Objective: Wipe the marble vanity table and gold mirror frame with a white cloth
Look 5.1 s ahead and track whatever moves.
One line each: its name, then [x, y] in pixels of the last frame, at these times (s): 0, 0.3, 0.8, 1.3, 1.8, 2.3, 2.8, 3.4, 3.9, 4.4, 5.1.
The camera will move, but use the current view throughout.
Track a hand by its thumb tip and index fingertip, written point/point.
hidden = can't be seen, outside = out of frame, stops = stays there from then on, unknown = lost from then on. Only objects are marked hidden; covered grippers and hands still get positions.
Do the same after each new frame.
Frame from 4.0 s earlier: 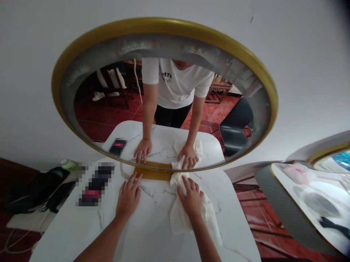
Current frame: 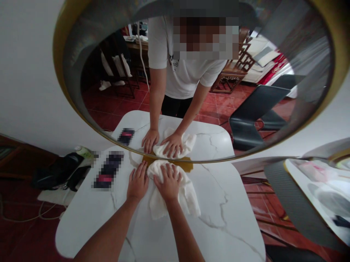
white cloth: [173, 190] [170, 188] [197, 196] [202, 193] [197, 204] [199, 195] [194, 198] [172, 192] [178, 192] [191, 196] [165, 190]
right hand: [157, 176]/[163, 166] [155, 174]/[159, 165] [186, 178]/[189, 170] [191, 173]/[193, 164] [186, 185]/[188, 174] [190, 175]/[193, 165] [184, 182]/[186, 171] [159, 178]/[161, 167] [165, 178]/[168, 166] [182, 178]/[186, 169] [153, 177]/[157, 165]

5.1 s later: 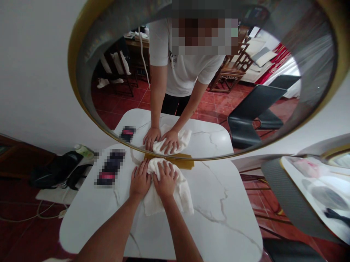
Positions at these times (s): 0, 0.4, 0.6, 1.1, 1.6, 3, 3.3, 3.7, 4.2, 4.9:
white cloth: [168, 186] [194, 192] [193, 192] [170, 187] [184, 190] [190, 191] [188, 192] [177, 193] [164, 188] [163, 188]
left hand: [148, 173]/[149, 161] [148, 172]/[150, 160] [148, 172]/[150, 160] [149, 173]/[150, 160] [149, 173]/[151, 160] [148, 173]/[150, 161] [147, 173]/[148, 161] [142, 173]/[142, 161] [133, 170]/[132, 159] [130, 171]/[130, 159]
right hand: [156, 173]/[160, 163] [186, 175]/[190, 166] [185, 174]/[189, 166] [158, 173]/[163, 163] [174, 174]/[177, 164] [182, 175]/[185, 165] [179, 177]/[183, 167] [162, 178]/[167, 166] [147, 176]/[152, 163] [151, 176]/[154, 164]

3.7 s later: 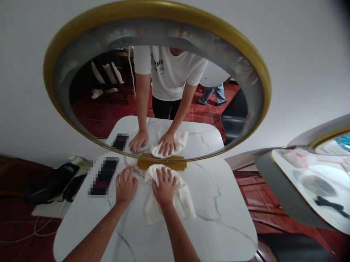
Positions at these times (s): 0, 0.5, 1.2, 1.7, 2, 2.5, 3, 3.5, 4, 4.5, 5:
white cloth: [168, 194] [156, 191] [155, 191] [157, 192] [157, 193] [156, 189] [161, 193] [158, 187] [178, 198] [173, 194] [165, 189]
left hand: [135, 178]/[134, 167] [126, 176]/[124, 165] [123, 177]/[122, 166] [121, 174]/[119, 163] [129, 179]/[130, 167] [133, 180]/[136, 168] stops
right hand: [154, 181]/[158, 169] [140, 181]/[143, 168] [143, 180]/[145, 168] [144, 181]/[147, 169] [145, 181]/[147, 169] [141, 178]/[144, 166] [147, 182]/[149, 169] [143, 177]/[145, 164] [167, 185]/[169, 174] [162, 180]/[165, 169] [152, 178]/[154, 167]

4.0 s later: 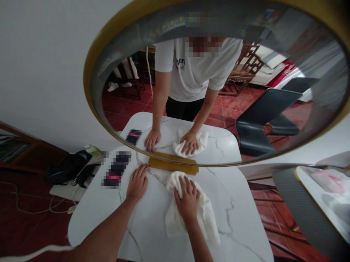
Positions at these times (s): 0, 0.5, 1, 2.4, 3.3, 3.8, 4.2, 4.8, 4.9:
white cloth: [190, 205] [185, 200] [176, 193] [166, 190] [151, 188] [151, 193] [154, 190] [148, 189] [150, 191]
left hand: [145, 177]/[150, 166] [145, 177]/[150, 166] [145, 177]/[150, 166] [145, 177]/[149, 166] [146, 178]/[142, 164] [150, 185]/[148, 168] [149, 182]/[150, 167] [158, 168]/[156, 155] [161, 173]/[159, 159]
right hand: [178, 189]/[181, 177] [174, 183]/[178, 172] [164, 179]/[166, 168] [155, 176]/[159, 165] [156, 177]/[164, 164] [183, 189]/[189, 176] [180, 184]/[181, 171] unknown

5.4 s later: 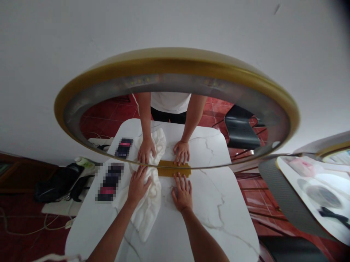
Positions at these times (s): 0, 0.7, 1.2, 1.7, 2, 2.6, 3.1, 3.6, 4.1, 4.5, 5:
white cloth: [141, 199] [145, 207] [143, 204] [152, 211] [150, 210] [150, 207] [147, 207] [140, 200] [143, 209] [141, 203] [144, 209]
left hand: [150, 177]/[149, 166] [154, 186]/[154, 174] [152, 183]/[152, 171] [164, 191]/[166, 177] [161, 189]/[162, 176] [158, 185]/[156, 173] [155, 185]/[152, 173] [148, 178]/[148, 167] [152, 187]/[153, 174] [151, 180]/[152, 168] [154, 188]/[156, 174]

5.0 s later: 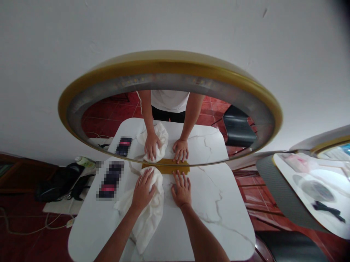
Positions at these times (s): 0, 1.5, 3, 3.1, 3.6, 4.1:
white cloth: [144, 205] [155, 204] [144, 204] [144, 202] [144, 201] [155, 205]
left hand: [153, 184]/[155, 172] [165, 185]/[167, 172] [153, 183]/[153, 171] [153, 182]/[153, 170] [154, 181]/[153, 169] [165, 188]/[168, 174]

